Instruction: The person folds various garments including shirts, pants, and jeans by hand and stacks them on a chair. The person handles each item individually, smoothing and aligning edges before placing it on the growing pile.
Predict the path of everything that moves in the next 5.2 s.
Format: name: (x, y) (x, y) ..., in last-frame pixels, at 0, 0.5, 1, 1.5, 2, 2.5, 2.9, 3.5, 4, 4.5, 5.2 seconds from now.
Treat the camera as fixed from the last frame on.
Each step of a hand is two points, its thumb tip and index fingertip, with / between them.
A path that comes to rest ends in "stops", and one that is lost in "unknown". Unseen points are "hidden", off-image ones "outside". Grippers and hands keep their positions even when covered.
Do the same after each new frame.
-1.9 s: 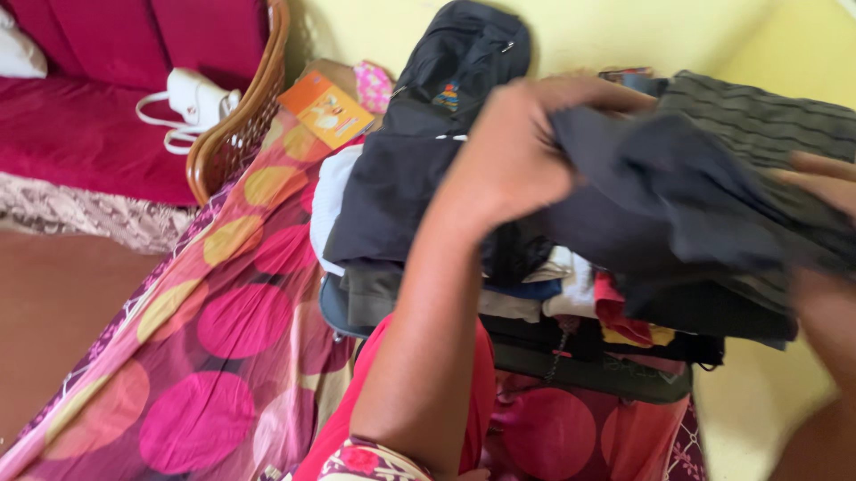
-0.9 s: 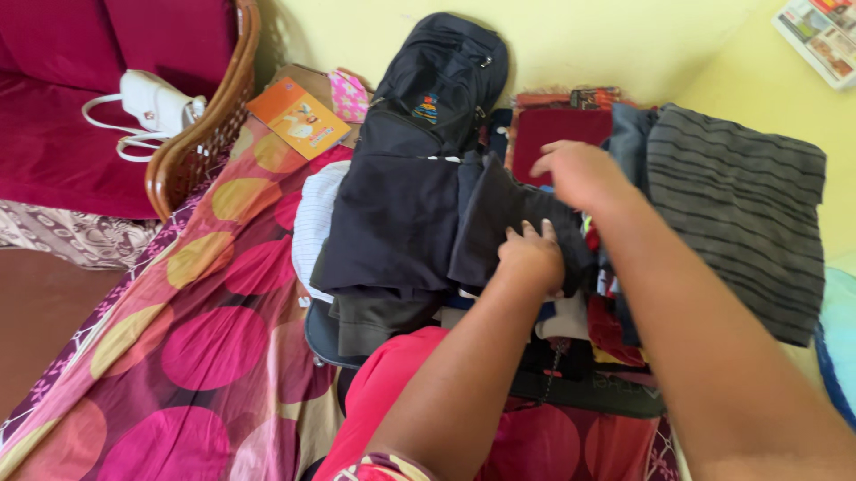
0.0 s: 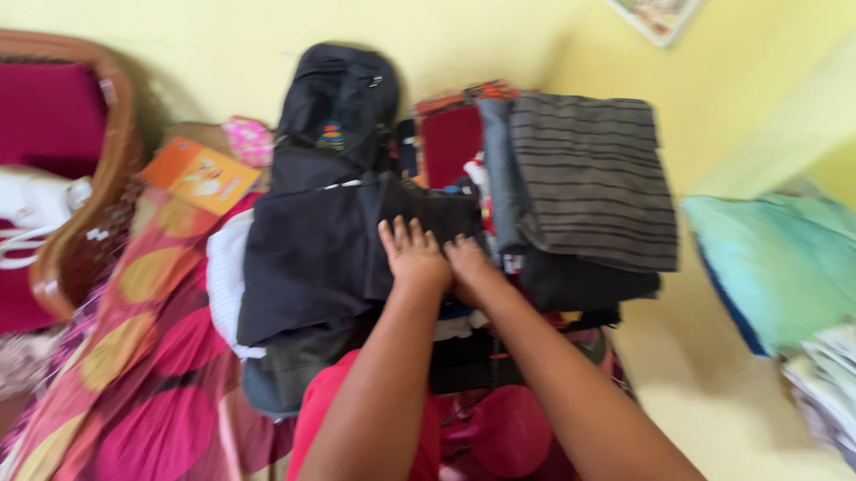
folded navy garment with light stitching: hidden outside outside outside outside outside outside outside outside (507, 238) (303, 218)
left hand: (443, 271)/(428, 228) (551, 307)/(564, 218) outside outside outside outside outside outside (784, 284)/(785, 236) (422, 208)/(422, 174) (241, 219)/(172, 167)
right hand: (443, 286)/(444, 246) (570, 318)/(561, 267) outside outside outside outside outside outside outside (673, 233)/(627, 213) (360, 258)/(373, 201)

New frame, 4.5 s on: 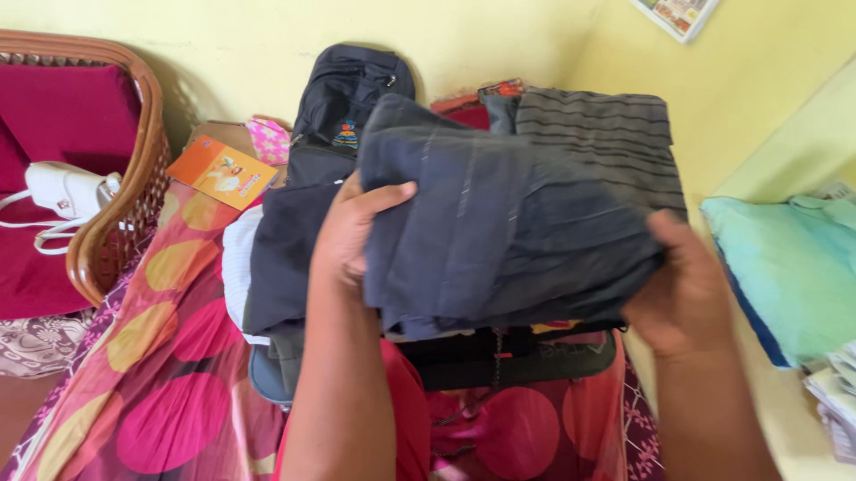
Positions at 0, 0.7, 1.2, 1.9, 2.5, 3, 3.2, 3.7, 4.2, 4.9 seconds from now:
folded navy garment with light stitching: (502, 227) (308, 204) (304, 233) stops
left hand: (411, 190)/(414, 160) (256, 203)/(197, 153) (334, 224)/(301, 196) (384, 208)/(360, 195) (608, 277)/(598, 225) outside outside outside outside outside
right hand: (656, 220)/(614, 201) (363, 243)/(378, 190) (350, 257)/(360, 220) (385, 254)/(385, 222) (665, 270)/(684, 224) outside outside outside outside outside

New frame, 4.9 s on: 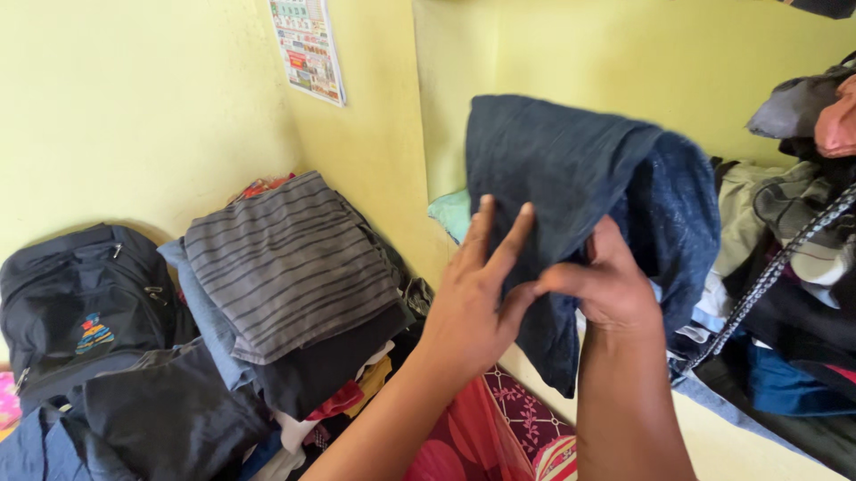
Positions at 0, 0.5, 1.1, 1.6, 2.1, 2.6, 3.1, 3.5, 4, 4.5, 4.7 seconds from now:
folded blue denim jeans: (588, 214) (437, 267) (330, 244) (280, 227) (283, 232) stops
white shorts with black stripe: (742, 207) (742, 207) (742, 207) (742, 207) (742, 207) (742, 207) (742, 207) (742, 207) (742, 207) (706, 198) (705, 181)
left hand: (542, 284)/(523, 204) (394, 312)/(348, 250) (244, 260)/(235, 244) (239, 281)/(227, 248) (250, 278)/(206, 262) (271, 277)/(207, 260) (319, 290)/(278, 261) (386, 298)/(356, 264) (551, 297)/(545, 252) (622, 282)/(620, 260) (627, 265)/(616, 254)
right hand: (566, 265)/(558, 197) (502, 263)/(501, 237) (410, 277)/(406, 234) (326, 197)/(336, 189) (339, 222)/(344, 193) (366, 248)/(375, 227) (395, 263)/(396, 240) (442, 259)/(441, 234) (572, 235)/(589, 200) (647, 249)/(670, 210) (666, 217)/(697, 203)

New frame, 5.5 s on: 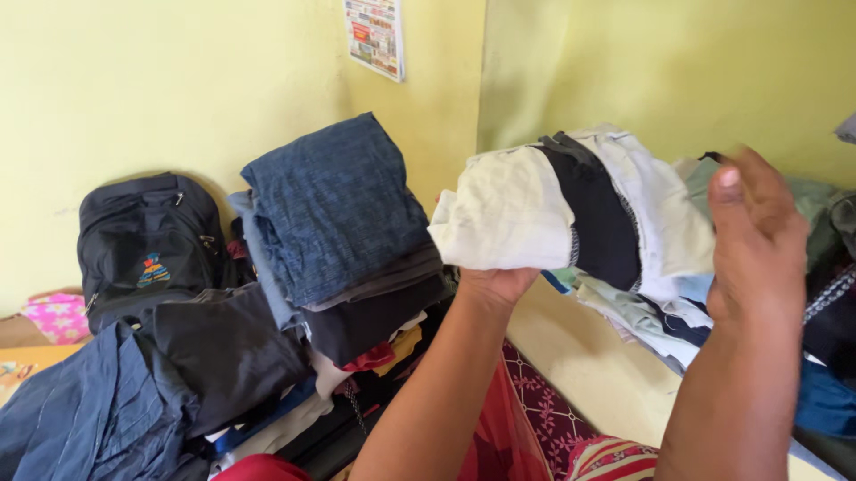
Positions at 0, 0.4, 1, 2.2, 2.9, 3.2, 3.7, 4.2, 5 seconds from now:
white shorts with black stripe: (575, 214) (487, 223) (185, 302) (184, 339) (213, 337) stops
folded light blue garment: (749, 214) (749, 214) (749, 214) (749, 214) (749, 214) (749, 214) (737, 227) (769, 224) (585, 252)
left hand: (447, 193)/(506, 166) (373, 185)/(434, 164) (138, 315)/(108, 278) (217, 311)/(172, 276) (457, 296)/(453, 246) (576, 285)/(585, 230) (678, 276)/(706, 259) (707, 249)/(722, 223) (513, 231)/(545, 196)
right hand: (706, 180)/(698, 177) (561, 212)/(555, 193) (245, 299)/(258, 271) (236, 346)/(214, 319) (473, 284)/(467, 240) (595, 263)/(601, 218) (702, 287)/(708, 246) (721, 253)/(749, 215) (620, 250)/(615, 206)

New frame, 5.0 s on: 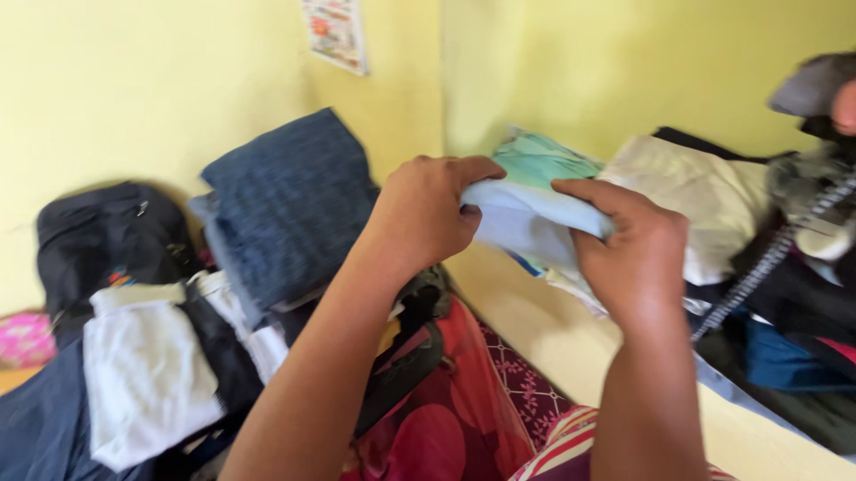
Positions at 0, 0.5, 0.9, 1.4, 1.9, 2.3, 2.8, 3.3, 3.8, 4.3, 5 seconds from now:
folded light blue garment: (535, 220) (299, 350) (102, 240) (36, 415) (47, 430) stops
folded off-white garment: (689, 194) (689, 194) (689, 194) (689, 194) (689, 194) (689, 194) (689, 194) (689, 194) (664, 182) (685, 181) (671, 166)
left hand: (471, 210)/(499, 173) (203, 289)/(240, 228) outside outside/(13, 471) outside/(64, 463) outside/(73, 470) (226, 391)/(219, 360) (483, 268)/(491, 224) (595, 203)/(566, 191) (628, 187)/(609, 179) (608, 181)/(581, 187)
right hand: (572, 220)/(563, 177) (364, 285)/(353, 249) (111, 167)/(88, 137) (120, 429)/(89, 439) (134, 460)/(104, 444) (134, 455)/(112, 447) (233, 375)/(210, 354) (502, 241)/(490, 207) (619, 240)/(646, 213) (596, 237)/(643, 184) (694, 189)/(689, 197)

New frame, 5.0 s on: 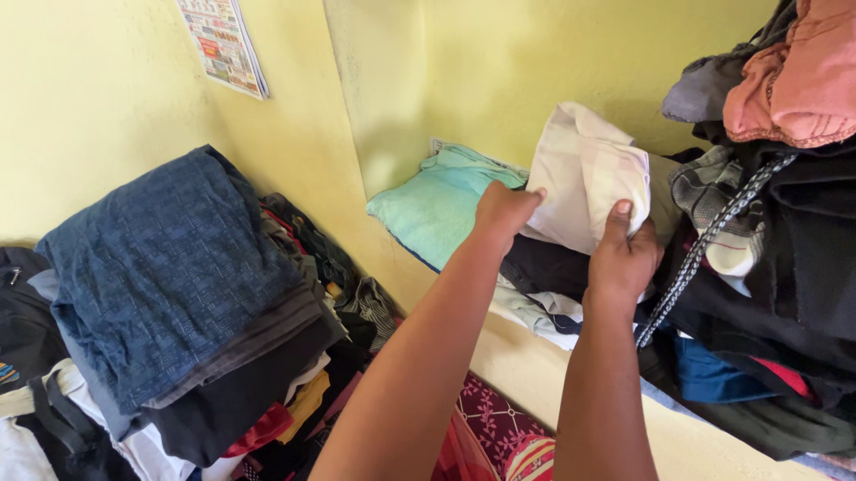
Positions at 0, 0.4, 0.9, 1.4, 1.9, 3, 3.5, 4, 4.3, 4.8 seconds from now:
folded off-white garment: (595, 180) (600, 186) (609, 191) (476, 268) (253, 441) outside outside outside stops
left hand: (539, 195)/(513, 202) (547, 185)/(554, 193) (561, 224)/(616, 170) (439, 251)/(431, 236) (251, 397)/(217, 393) outside outside outside (124, 474)/(69, 417) (373, 325)/(359, 265)
right hand: (623, 202)/(621, 207) (550, 235)/(588, 186) (593, 224)/(603, 214) (549, 243)/(546, 215) (350, 366)/(330, 313) outside outside outside (107, 477)/(79, 445) (381, 308)/(371, 281)

